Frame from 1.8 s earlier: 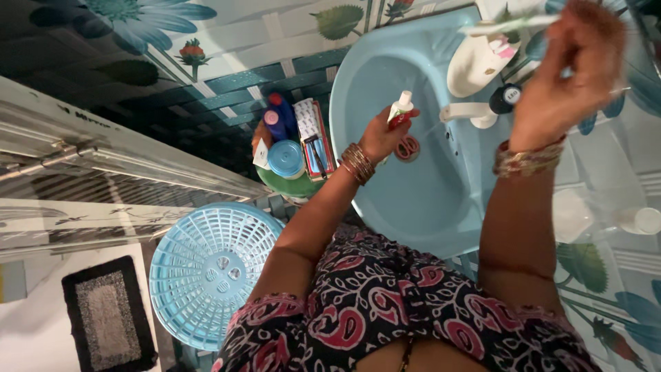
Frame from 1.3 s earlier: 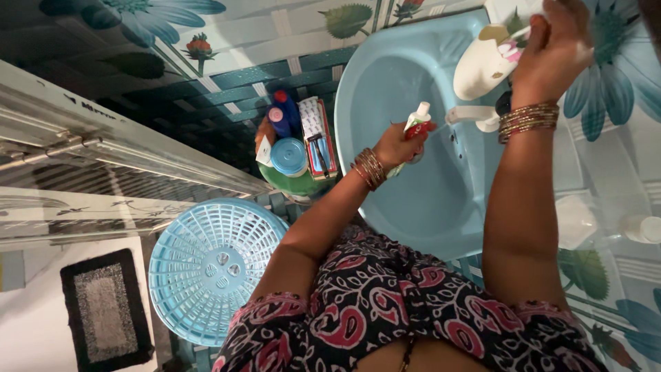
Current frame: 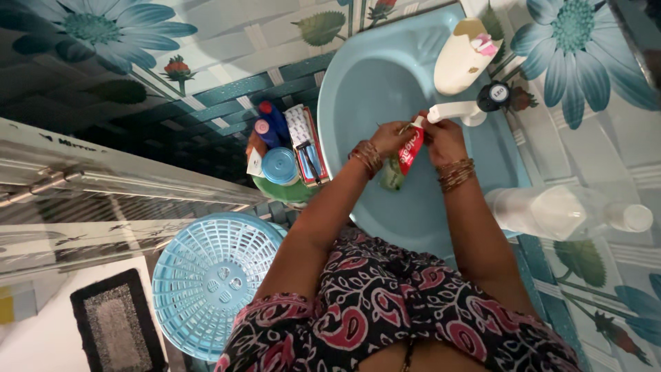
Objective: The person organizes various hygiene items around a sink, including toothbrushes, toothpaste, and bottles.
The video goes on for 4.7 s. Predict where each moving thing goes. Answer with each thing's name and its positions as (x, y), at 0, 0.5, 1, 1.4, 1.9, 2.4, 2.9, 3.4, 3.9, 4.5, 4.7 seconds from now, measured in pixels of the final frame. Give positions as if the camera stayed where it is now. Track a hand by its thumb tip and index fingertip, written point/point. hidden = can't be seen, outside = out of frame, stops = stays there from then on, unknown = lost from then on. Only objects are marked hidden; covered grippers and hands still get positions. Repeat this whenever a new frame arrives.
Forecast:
red and white Colgate toothpaste tube: (406, 155) (416, 139) (418, 134) (414, 124) (416, 130) (420, 139) (406, 121) (387, 114) (412, 144) (395, 138) (401, 143)
left hand: (415, 131)/(417, 128) (415, 126)/(411, 114) (417, 113)/(419, 123) (419, 130)/(416, 127) (422, 110)/(415, 111) (415, 104)/(429, 120) (404, 107)/(402, 92) (383, 103)/(377, 90) (408, 120)/(414, 116) (388, 108)/(405, 128) (396, 110)/(414, 132)
right hand: (424, 120)/(420, 115) (429, 119)/(426, 112) (422, 130)/(425, 127) (417, 153)/(420, 146) (426, 156)/(432, 148) (424, 148)/(432, 135) (423, 138)/(427, 124) (433, 135)/(427, 120) (426, 134)/(422, 125) (410, 130)/(400, 119) (432, 118)/(420, 101)

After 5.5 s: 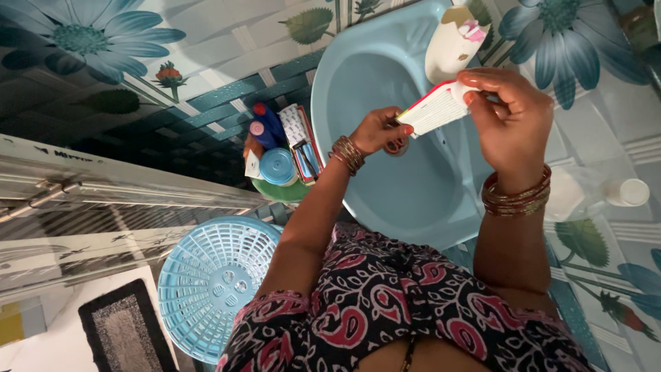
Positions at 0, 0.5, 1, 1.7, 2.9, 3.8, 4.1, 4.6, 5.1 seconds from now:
red and white Colgate toothpaste tube: (437, 107) (453, 64) outside (478, 10) (438, 3) stops
small orange-handled scissors: (396, 145) (396, 145) (396, 145) (396, 145) (407, 136) (428, 132) (424, 134) (425, 129) (420, 133)
left hand: (411, 130)/(412, 124) (404, 90)/(401, 91) (397, 89)/(399, 77) (387, 96)/(388, 86) (406, 95)/(402, 82) (433, 111)/(440, 114) (423, 97)/(429, 97) (419, 114)/(418, 117) (420, 103)/(421, 119)
right hand: (469, 94)/(467, 79) (500, 58)/(507, 49) outside (497, 4)/outside (415, 122)/(411, 122) (431, 127)/(432, 123) (431, 131)/(436, 124) (430, 127)/(434, 126) (424, 134)/(427, 131)

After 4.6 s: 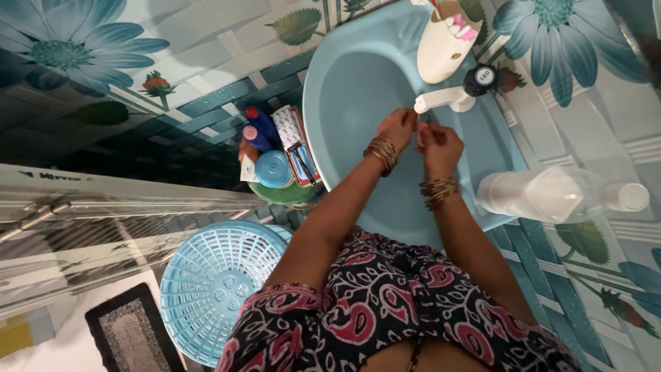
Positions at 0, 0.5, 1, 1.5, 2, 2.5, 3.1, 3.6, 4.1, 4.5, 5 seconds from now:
small orange-handled scissors: (420, 129) (415, 134) (412, 138) (417, 138) (422, 127) (413, 113) (397, 116) (395, 103) (402, 96) (431, 59) outside
left hand: (413, 113)/(412, 116) (413, 103)/(415, 119) (421, 114)/(425, 112) (424, 119)/(428, 120) (419, 108)/(430, 115) (402, 104)/(414, 97) (386, 106)/(404, 105) (376, 95)/(394, 99) (387, 87)/(404, 88) (376, 78)/(384, 82) (381, 94)/(385, 88)
right hand: (425, 128)/(429, 126) (419, 135)/(422, 132) (426, 138)/(426, 135) (429, 135)/(432, 133) (428, 125)/(431, 119) (415, 121)/(419, 111) (400, 130)/(406, 115) (394, 124)/(401, 94) (399, 106)/(400, 85) (446, 57)/(449, 33) outside

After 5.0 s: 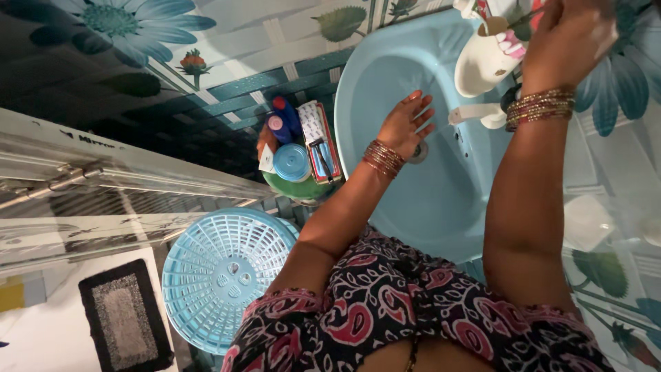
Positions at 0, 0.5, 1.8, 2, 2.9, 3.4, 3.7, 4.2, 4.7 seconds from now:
small orange-handled scissors: (532, 18) (491, 28) stops
left hand: (417, 100)/(420, 94) (410, 107)/(414, 104) (412, 116)/(428, 119) (428, 126)/(439, 126) (435, 132)/(442, 125) (422, 129)/(429, 129) (439, 132)/(444, 121) (432, 127)/(433, 117) (443, 126)/(441, 113)
right hand: (558, 8)/(559, 0) (429, 125)/(433, 133) (418, 120)/(413, 119) (430, 109)/(423, 117) (476, 108)/(467, 102) (450, 136)/(443, 131) (517, 114)/(516, 88) (513, 92)/(536, 97) (519, 102)/(524, 86)

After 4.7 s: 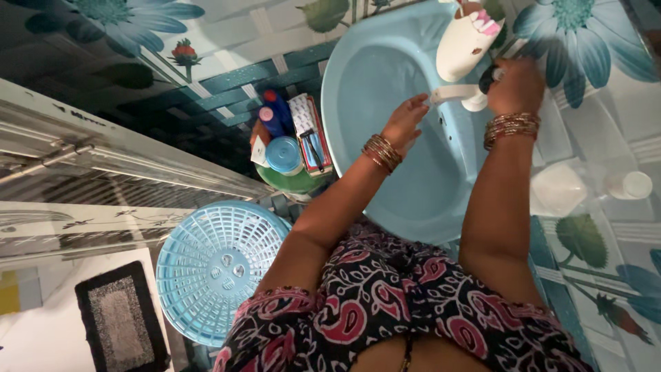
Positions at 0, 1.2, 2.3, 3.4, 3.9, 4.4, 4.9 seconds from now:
translucent bottle with white cap: (563, 188) (563, 188) (563, 188) (531, 175) (465, 154) (446, 161) (446, 159)
left hand: (425, 108)/(425, 97) (394, 98)/(395, 89) (484, 119)/(492, 104) (458, 146)/(466, 128) (426, 155)/(423, 116) (453, 192)/(436, 138) (451, 187)/(433, 140)
right hand: (496, 81)/(501, 65) (490, 38)/outside (564, 123)/(563, 104) (565, 170)/(584, 154) (496, 144)/(512, 134) (458, 152)/(473, 139) (465, 155)/(483, 140)

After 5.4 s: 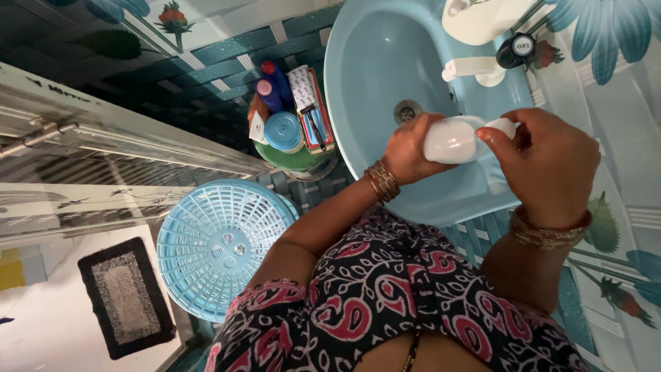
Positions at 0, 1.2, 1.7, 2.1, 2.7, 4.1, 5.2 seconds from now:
translucent bottle with white cap: (456, 139) (463, 146) (469, 145) (460, 139) (450, 133) (551, 81) (553, 88)
left hand: (456, 165)/(443, 118) (453, 173)/(452, 121) (466, 177)/(465, 124) (458, 160)/(461, 115) (440, 151)/(447, 110) (556, 115)/(549, 50) (422, 126)/(422, 112)
right hand: (483, 134)/(509, 125) (530, 119)/(534, 137) (552, 127)/(551, 140) (528, 123)/(538, 142) (520, 119)/(525, 136) (571, 136)/(561, 150) (485, 49)/(494, 48)

